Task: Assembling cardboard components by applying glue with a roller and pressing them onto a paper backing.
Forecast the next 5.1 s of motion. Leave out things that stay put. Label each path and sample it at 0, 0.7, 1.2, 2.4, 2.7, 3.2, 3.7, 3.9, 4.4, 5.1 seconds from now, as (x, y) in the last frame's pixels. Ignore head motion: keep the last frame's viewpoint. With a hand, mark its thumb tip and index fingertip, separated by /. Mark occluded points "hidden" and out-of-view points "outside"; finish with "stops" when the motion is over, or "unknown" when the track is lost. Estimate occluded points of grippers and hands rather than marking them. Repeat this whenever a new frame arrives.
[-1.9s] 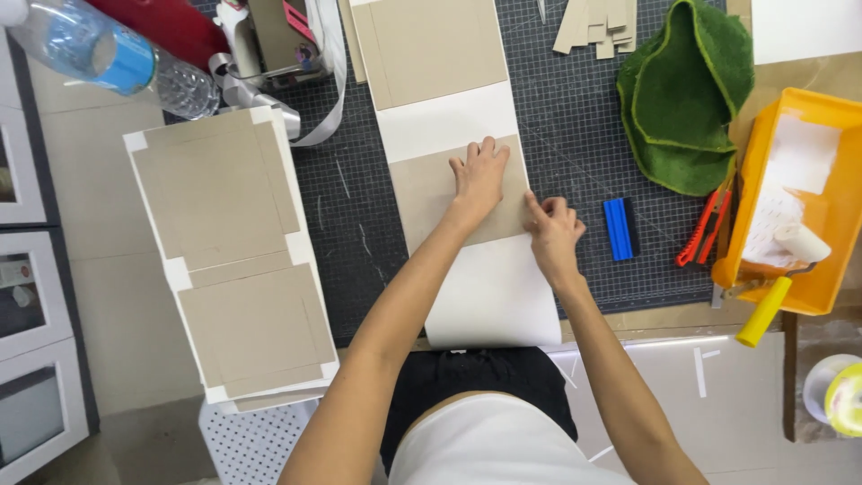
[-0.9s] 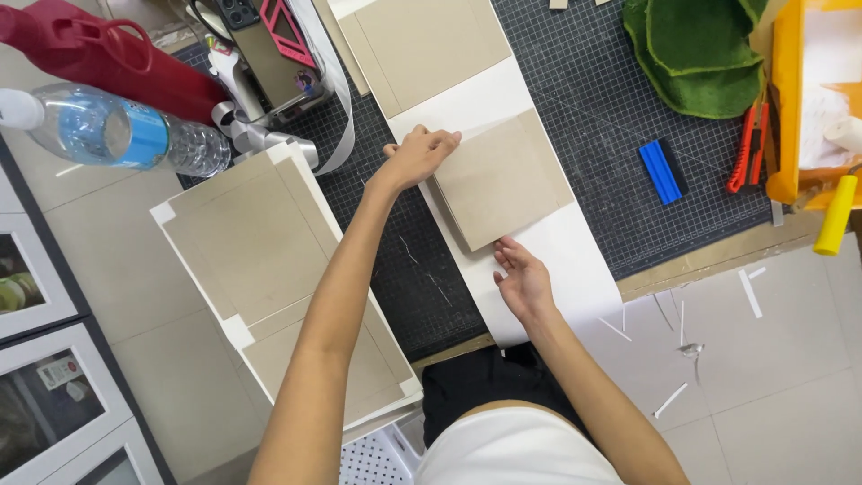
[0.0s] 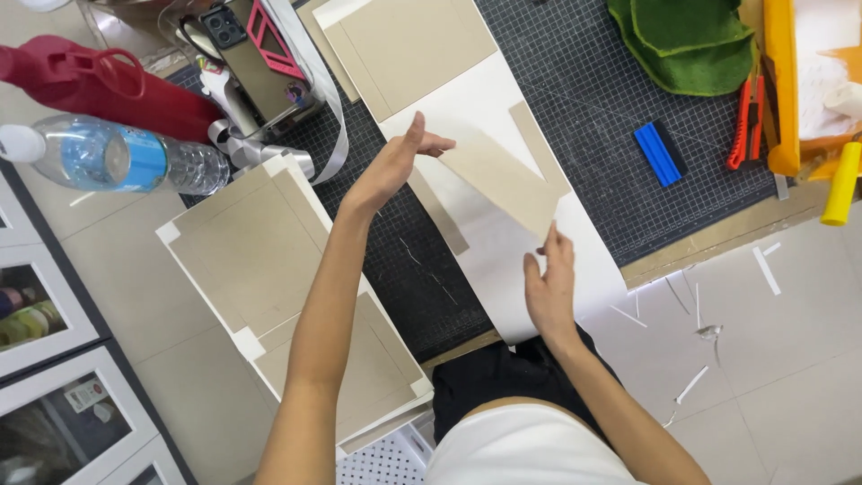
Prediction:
left hand: (416, 114)/(456, 145) (492, 110)/(481, 131) (491, 117)/(483, 134) (495, 175)/(500, 138) (502, 173)/(499, 134) (487, 162)/(459, 132) (432, 224)/(408, 213) (418, 281)/(391, 272) (446, 244)/(429, 232) (445, 230)/(420, 222)
right hand: (528, 261)/(552, 217) (538, 209)/(526, 223) (534, 209)/(521, 221) (509, 145)/(506, 118) (512, 149)/(502, 121) (492, 162)/(494, 120) (471, 187)/(460, 162) (421, 219)/(416, 173) (417, 232)/(413, 178) (439, 183)/(420, 172)

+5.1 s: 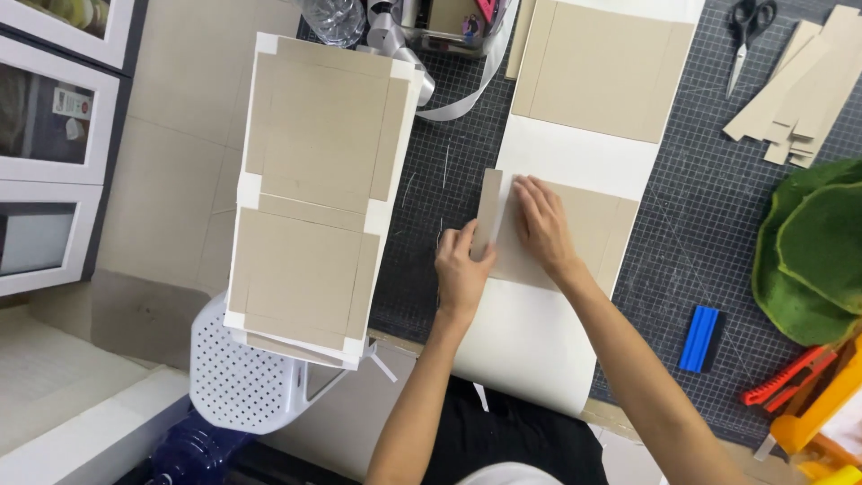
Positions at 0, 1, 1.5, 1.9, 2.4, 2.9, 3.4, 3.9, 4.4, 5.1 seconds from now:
square cardboard panel: (566, 236) (566, 236) (566, 236) (566, 236) (566, 236) (566, 236) (566, 236) (566, 236) (566, 236) (599, 315)
narrow cardboard strip: (486, 218) (493, 221) (492, 219) (493, 219) (492, 217) (491, 222) (491, 222) (491, 222) (491, 222) (539, 304)
long white paper backing sheet: (532, 304) (532, 304) (532, 304) (532, 304) (532, 304) (532, 304) (532, 304) (532, 304) (534, 307) (604, 391)
left hand: (488, 247)/(475, 222) (495, 247)/(485, 223) (494, 248)/(485, 222) (488, 262)/(485, 223) (489, 269)/(489, 224) (532, 218)/(528, 180) (551, 214)/(538, 174) (558, 215)/(540, 174) (474, 340)/(441, 322) (546, 473)/(536, 475)
right hand: (518, 205)/(512, 183) (504, 206)/(501, 188) (504, 204)/(503, 187) (500, 206)/(501, 187) (489, 211)/(503, 185) (578, 223)/(608, 199) (558, 229)/(598, 196) (561, 226)/(598, 195) (550, 258)/(563, 235) (540, 249)/(497, 201)

